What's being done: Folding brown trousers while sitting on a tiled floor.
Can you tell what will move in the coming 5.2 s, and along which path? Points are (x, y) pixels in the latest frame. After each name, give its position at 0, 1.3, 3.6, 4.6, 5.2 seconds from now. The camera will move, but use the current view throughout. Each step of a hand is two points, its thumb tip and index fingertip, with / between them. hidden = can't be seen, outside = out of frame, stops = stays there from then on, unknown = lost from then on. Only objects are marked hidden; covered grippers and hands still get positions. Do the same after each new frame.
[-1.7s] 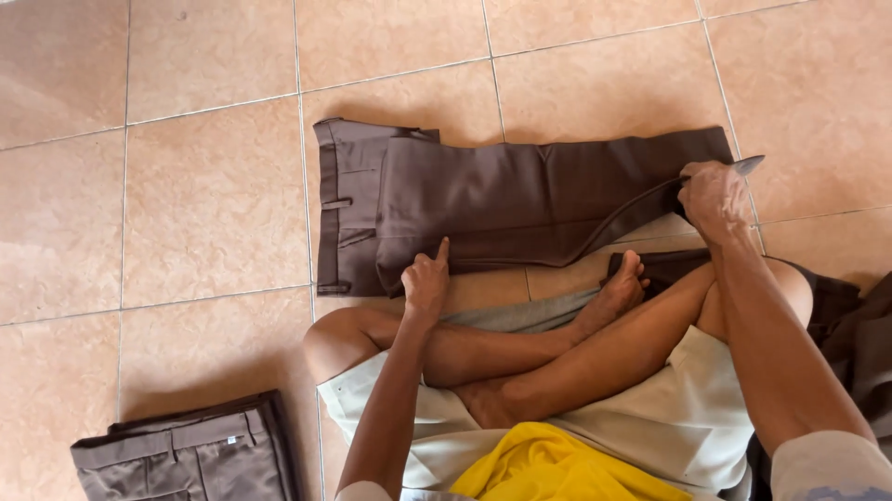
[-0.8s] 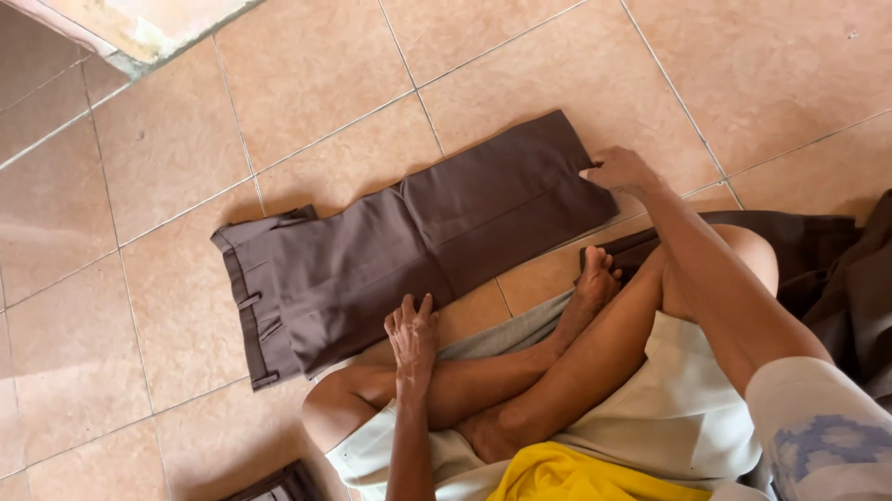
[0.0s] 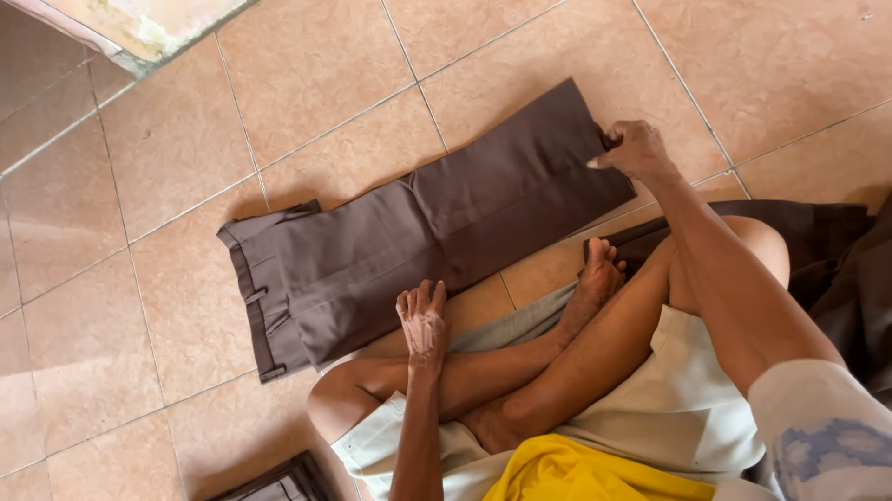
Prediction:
brown trousers: (425, 234) (417, 241) (416, 227) (357, 246) (382, 241)
left hand: (443, 294)/(444, 284) (444, 224)/(420, 204) (521, 235)/(495, 200) (389, 276)/(369, 272) (392, 282)/(380, 279)
right hand: (591, 162)/(606, 150) (568, 170)/(594, 141) unknown

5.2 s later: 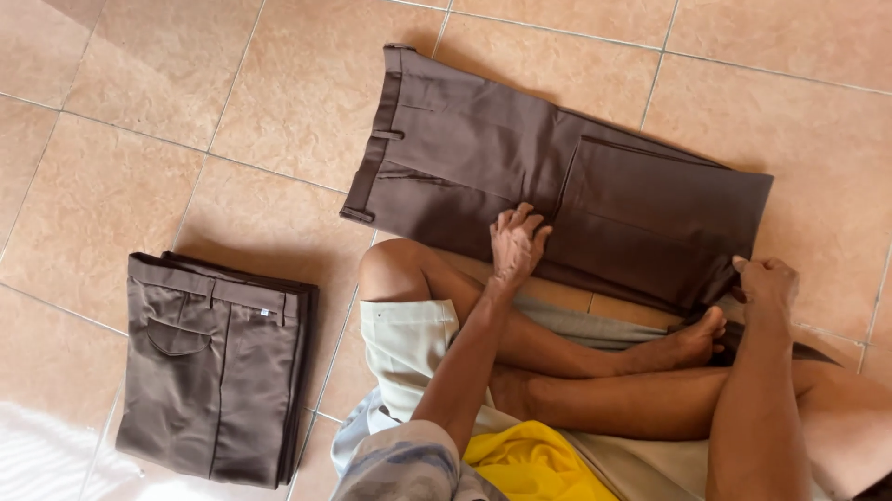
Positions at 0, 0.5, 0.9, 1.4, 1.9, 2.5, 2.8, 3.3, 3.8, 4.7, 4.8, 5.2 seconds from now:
brown trousers: (551, 181) (553, 191) (574, 186) (562, 191) (582, 200) (535, 197) (544, 191) (539, 182) (541, 179) (598, 203) (603, 208) (605, 192)
left hand: (552, 226)/(538, 215) (554, 225)/(543, 215) (557, 229)/(573, 199) (582, 223)/(555, 194) (679, 179)/(654, 173) (559, 225)/(542, 216) (556, 218)/(544, 210) (541, 230)/(549, 194) (542, 233)/(546, 198) (602, 248)/(609, 213) (595, 232)/(599, 204) (486, 191)/(479, 174)
right hand: (739, 262)/(741, 271) (723, 255)/(744, 256) (682, 235)/(724, 200) (744, 245)/(759, 246) (610, 266)/(614, 242) (619, 279)/(618, 282) (626, 282)/(625, 282) (610, 304)/(641, 320) (640, 220)/(650, 191) (748, 248)/(803, 249) (664, 240)/(714, 220) (597, 244)/(637, 211)

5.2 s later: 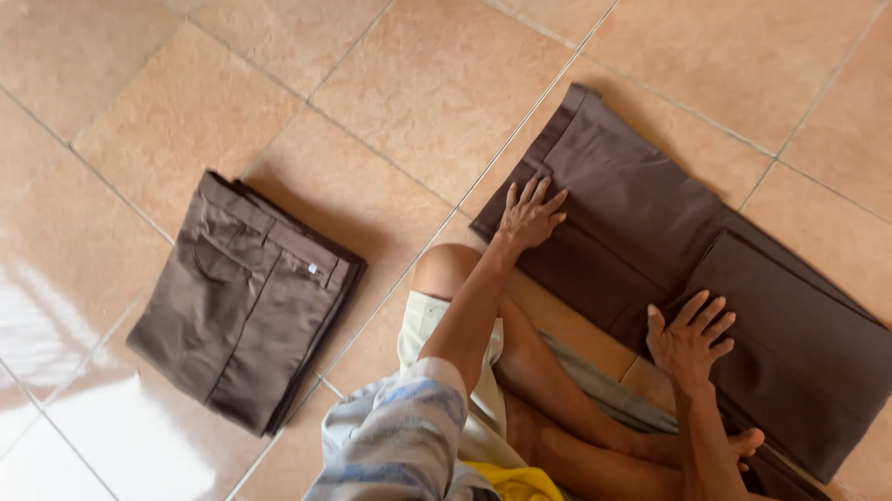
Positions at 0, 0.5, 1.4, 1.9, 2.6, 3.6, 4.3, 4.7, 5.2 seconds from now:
brown trousers: (683, 264) (682, 262) (722, 302) (824, 336) (703, 272) (672, 288) (739, 286) (746, 290) (728, 289)
left hand: (563, 215)/(561, 196) (537, 191)/(516, 168) (676, 194)/(671, 177) (840, 325)/(830, 302) (615, 231)/(604, 226) (569, 288)/(550, 289) (596, 253)/(587, 249) (600, 262)/(588, 261) (585, 256)/(577, 258)
right hand: (653, 311)/(704, 295) (657, 308)/(710, 297) (665, 330)/(696, 306) (643, 354)/(676, 332) (691, 373)/(694, 370) (761, 368)/(772, 371) outside (718, 415)/(733, 418) (701, 412)/(742, 422)

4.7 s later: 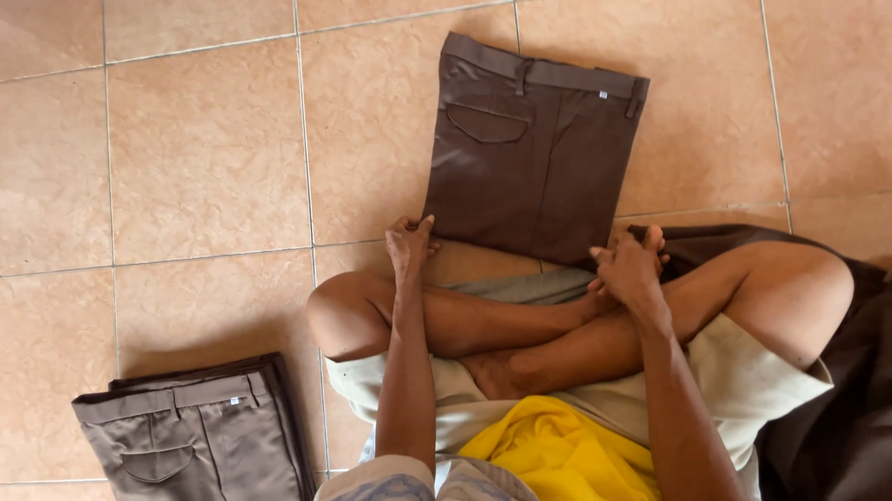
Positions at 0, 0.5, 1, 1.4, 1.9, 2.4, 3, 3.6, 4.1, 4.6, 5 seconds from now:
brown trousers: (534, 153) (523, 163) (507, 158) (474, 163) (460, 174) (460, 179) (471, 160) (480, 172) (494, 184) (265, 375) outside
left hand: (429, 221)/(423, 226) (416, 226)/(413, 232) (442, 236)/(398, 223) (383, 199)/(347, 184) (490, 208)/(459, 190) (491, 209)/(458, 194) (479, 222)/(455, 202) (399, 181)/(375, 177) (405, 214)/(383, 186) outside outside
right hand: (593, 254)/(606, 246) (583, 263)/(612, 243) (581, 153)/(591, 133) (576, 176)/(594, 151) (520, 246)/(530, 247) (522, 139)/(535, 112) (532, 232)/(552, 236) (524, 225)/(551, 220) (575, 172)/(583, 162) (376, 248)/(360, 241) (201, 400)/(179, 382)

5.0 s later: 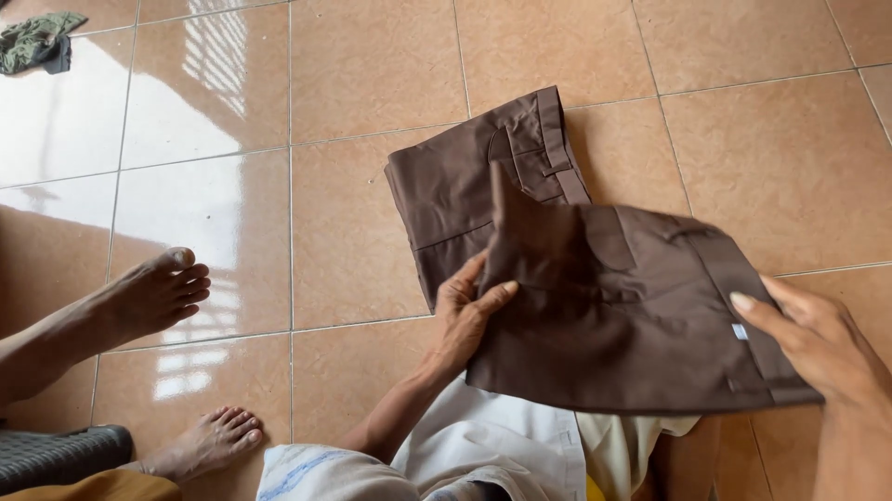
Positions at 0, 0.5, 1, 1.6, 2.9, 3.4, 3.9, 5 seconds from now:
brown trousers: (627, 306) (534, 159) (501, 198) (520, 192) hidden hidden hidden (592, 216)
left hand: (513, 290)/(508, 246) (408, 243)/(385, 205) (444, 242)/(424, 226) (449, 237)/(432, 222) outside outside (769, 402)/(776, 392) (627, 402)/(670, 386)
right hand: (747, 310)/(739, 276) (691, 154)/(688, 97) (591, 239)/(610, 227) (619, 259)/(635, 250) outside outside outside outside

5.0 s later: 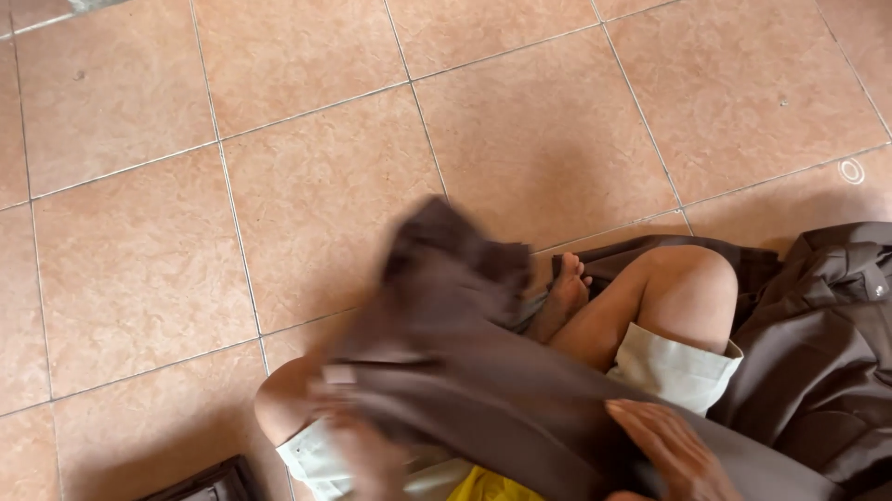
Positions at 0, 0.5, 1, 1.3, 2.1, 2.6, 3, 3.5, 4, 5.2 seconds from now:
brown trousers: (481, 362) (404, 342) (378, 320) (362, 290) (442, 210) (438, 229) (426, 229) (423, 235) (435, 266) (413, 269)
left hand: (373, 431)/(348, 396) (366, 358)/(369, 346) (415, 314)/(357, 322) (316, 260)/(294, 246) (450, 315)/(437, 282) (400, 287)/(371, 270) (371, 282)/(329, 276) (388, 289)/(340, 267) (463, 350)/(448, 324) (315, 321)/(330, 345)
right hand: (610, 490)/(614, 411) (557, 428)/(560, 404) (500, 418)/(490, 368) (500, 392)/(490, 341) (548, 206)/(572, 197) (519, 239)/(526, 241) (515, 202)/(531, 186) (505, 230)/(515, 208) (528, 278)/(523, 251) (523, 300)/(528, 253)

